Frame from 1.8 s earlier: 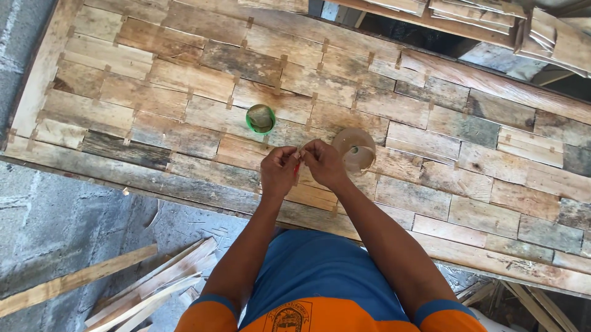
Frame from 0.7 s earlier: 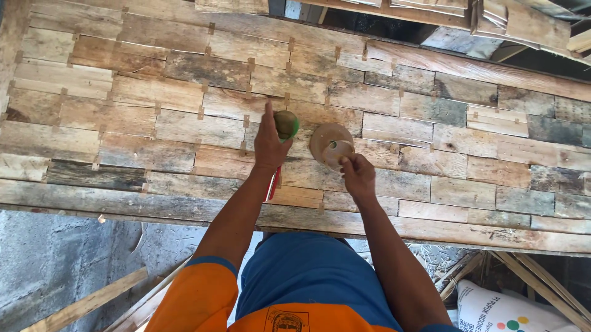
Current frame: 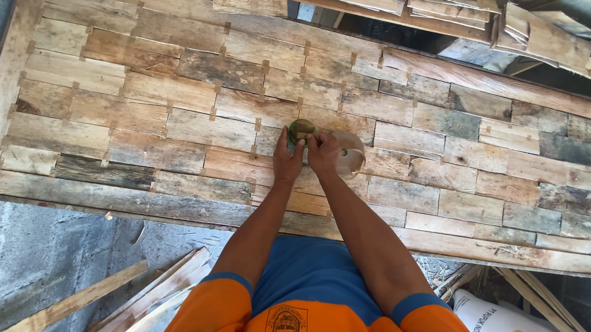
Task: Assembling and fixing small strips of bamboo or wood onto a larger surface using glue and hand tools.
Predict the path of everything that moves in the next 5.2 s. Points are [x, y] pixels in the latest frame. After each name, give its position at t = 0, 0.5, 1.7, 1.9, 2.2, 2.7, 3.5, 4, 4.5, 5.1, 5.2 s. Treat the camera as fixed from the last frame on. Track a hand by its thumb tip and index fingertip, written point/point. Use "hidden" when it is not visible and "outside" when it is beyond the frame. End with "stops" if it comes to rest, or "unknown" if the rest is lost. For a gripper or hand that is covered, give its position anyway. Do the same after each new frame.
small strip of brown paper tape: [304, 136] [305, 135] [308, 137] [307, 138] [307, 138] [312, 137] [309, 131] [309, 130] [309, 130] [310, 145] [314, 148]
left hand: [303, 141]/[285, 125] [302, 133]/[286, 130] [297, 137]/[288, 127] [301, 140]/[294, 125] [302, 139]/[293, 123] [308, 140]/[298, 128] [304, 134]/[298, 123] [303, 135]/[298, 124] [304, 136]/[299, 125] [307, 149]/[295, 140] [312, 152]/[299, 143]
right hand: [310, 135]/[311, 136] [311, 136]/[316, 140] [318, 135]/[319, 137] [319, 136]/[318, 136] [319, 137]/[317, 136] [319, 140]/[318, 133] [310, 135]/[318, 129] [309, 134]/[319, 128] [312, 135]/[318, 127] [318, 140]/[318, 137] [321, 143]/[321, 144]

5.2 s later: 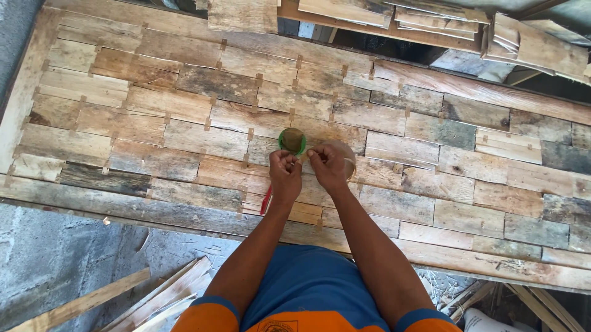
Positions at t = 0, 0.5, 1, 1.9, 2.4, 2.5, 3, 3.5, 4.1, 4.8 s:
small strip of brown paper tape: [303, 157] [320, 165] [329, 167] [335, 88] [332, 83] [331, 83] [332, 81] [331, 79] [331, 79] [333, 74]
left hand: [301, 161]/[289, 152] [317, 168]/[305, 160] [327, 170]/[314, 163] [308, 193]/[298, 186] stops
right hand: [310, 152]/[310, 153] [326, 163]/[326, 163] [336, 164]/[334, 162] [335, 86]/[335, 85] [332, 82]/[333, 80] [332, 81]/[333, 81] [329, 85]/[334, 81] [328, 80]/[337, 80] [328, 78]/[338, 81] [328, 87]/[337, 74]

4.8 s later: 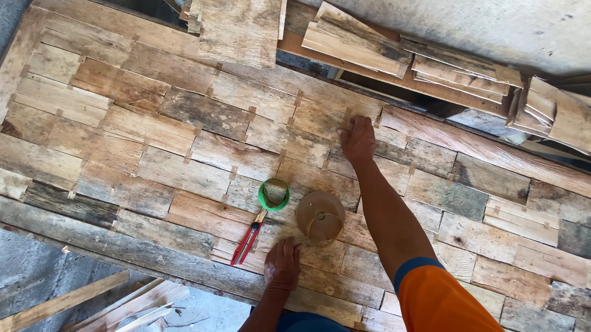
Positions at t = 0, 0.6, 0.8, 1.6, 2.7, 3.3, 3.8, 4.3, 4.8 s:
left hand: [299, 246]/[292, 237] [299, 247]/[292, 239] [299, 246]/[291, 238] [299, 243]/[292, 235] [299, 250]/[292, 234] [283, 305]/[275, 278] [288, 314]/[273, 290] [317, 316]/[302, 293] [358, 275]/[358, 262]
right hand: [341, 130]/[353, 119] [345, 115]/[358, 121] [344, 122]/[357, 122] [354, 206]/[354, 204] [365, 288]/[367, 285] [387, 262]/[391, 247] [391, 242]/[398, 230] [403, 239]/[406, 235] [398, 257]/[394, 258]

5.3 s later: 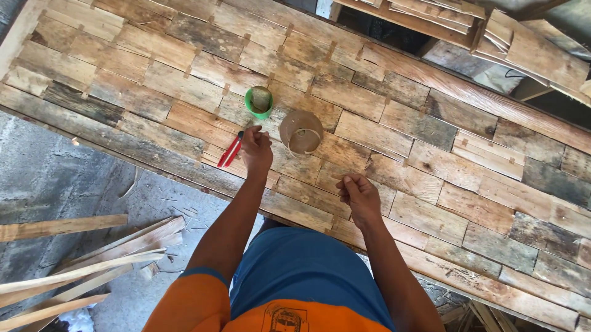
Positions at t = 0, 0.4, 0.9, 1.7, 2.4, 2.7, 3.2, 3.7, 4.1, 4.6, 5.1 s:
small strip of brown paper tape: hidden hidden [263, 130] [250, 119] [258, 111] [256, 111] [262, 110] [260, 106] [266, 102] stops
left hand: [266, 133]/[260, 127] [294, 146]/[295, 141] [259, 129]/[259, 127] [243, 117]/[241, 113] [238, 109]/[232, 93] [254, 114]/[245, 106] [263, 112]/[252, 111] [254, 111]/[244, 105] [257, 118]/[255, 96] [257, 112]/[257, 100] [244, 107]/[246, 95]
right hand: [347, 179]/[343, 179] [313, 150]/[310, 151] [265, 134]/[272, 118] [254, 123]/[258, 118] [263, 114]/[265, 112] [264, 113]/[268, 102] [261, 109]/[269, 100] [263, 110]/[264, 99] [272, 121]/[266, 99] [275, 118]/[265, 99] [271, 108]/[277, 99]

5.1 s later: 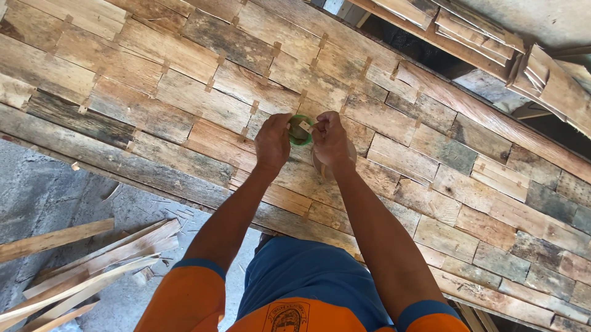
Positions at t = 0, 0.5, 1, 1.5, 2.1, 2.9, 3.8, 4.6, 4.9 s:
small strip of brown paper tape: [306, 126] [303, 124] [306, 126] [300, 125] [295, 124] [297, 125] [312, 148] [330, 167] [332, 169]
left hand: [287, 128]/[289, 115] [301, 120]/[289, 117] [293, 120]/[280, 111] [297, 128]/[290, 108] [292, 124]/[279, 113] [292, 126]/[281, 112] [310, 150]/[297, 139] [329, 170]/[315, 158] [333, 168]/[318, 159]
right hand: [312, 129]/[320, 119] [307, 125]/[317, 119] [314, 127]/[322, 120] [311, 126]/[313, 112] [301, 122]/[309, 113] [306, 113]/[307, 117] [321, 146]/[320, 144] [336, 166]/[334, 165] [339, 164]/[336, 164]

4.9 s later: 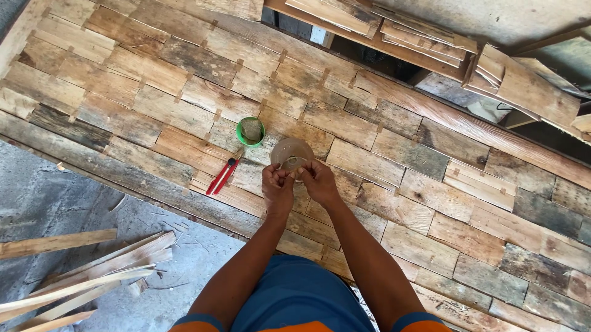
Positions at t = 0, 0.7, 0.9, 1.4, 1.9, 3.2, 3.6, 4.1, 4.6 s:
small strip of brown paper tape: [294, 173] [356, 122] [347, 115] [345, 110] stops
left hand: [293, 173]/[280, 164] [268, 200]/[254, 191] stops
right hand: [300, 169]/[299, 170] [354, 122]/[356, 123] [350, 112]/[353, 112] [346, 109]/[348, 109] [346, 108]/[347, 110] [340, 111]/[352, 106] [340, 107]/[352, 107] [343, 104]/[353, 108] [340, 113]/[352, 103]

